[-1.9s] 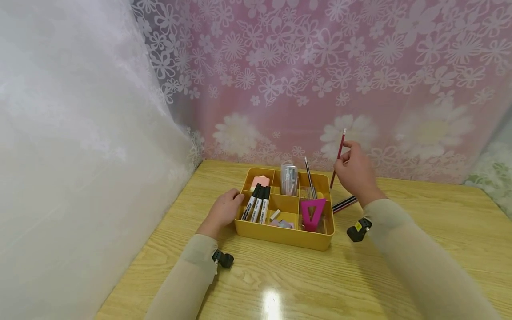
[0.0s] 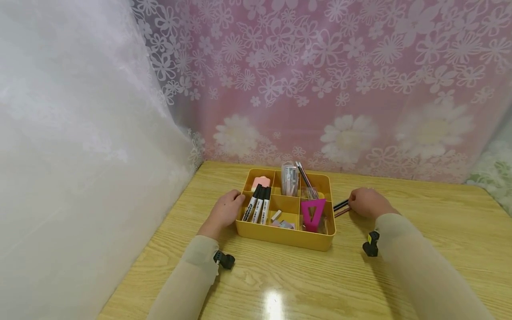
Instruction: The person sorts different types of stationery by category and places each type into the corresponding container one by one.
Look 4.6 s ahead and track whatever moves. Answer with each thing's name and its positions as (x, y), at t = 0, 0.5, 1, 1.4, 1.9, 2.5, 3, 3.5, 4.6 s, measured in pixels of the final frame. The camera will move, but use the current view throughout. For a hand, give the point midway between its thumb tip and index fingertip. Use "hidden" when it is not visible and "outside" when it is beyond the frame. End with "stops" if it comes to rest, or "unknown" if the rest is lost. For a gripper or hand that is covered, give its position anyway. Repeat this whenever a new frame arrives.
red striped pencil: (348, 210) (363, 220) (370, 198) (350, 176) (333, 165) (309, 178) stops
black pencil: (342, 206) (342, 206) (342, 206) (342, 206) (342, 206) (342, 206) (342, 206) (343, 207) (365, 207)
right hand: (355, 205) (368, 216) (371, 191) (353, 172) (338, 160) (339, 169) (348, 185) (349, 201) (367, 203)

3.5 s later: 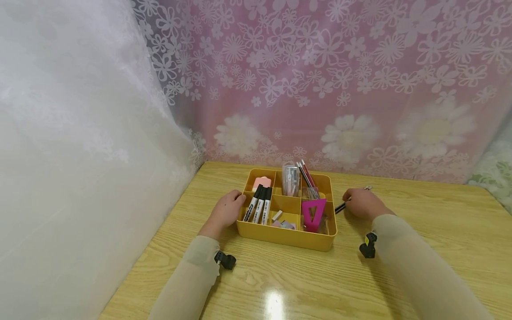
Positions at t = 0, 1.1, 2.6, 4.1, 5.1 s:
black pencil: (344, 207) (366, 207) (331, 163) (311, 178) (311, 178)
black pencil: (342, 205) (342, 205) hidden (364, 211) (360, 200)
right hand: (351, 201) (368, 203) (336, 164) (370, 205) (361, 195)

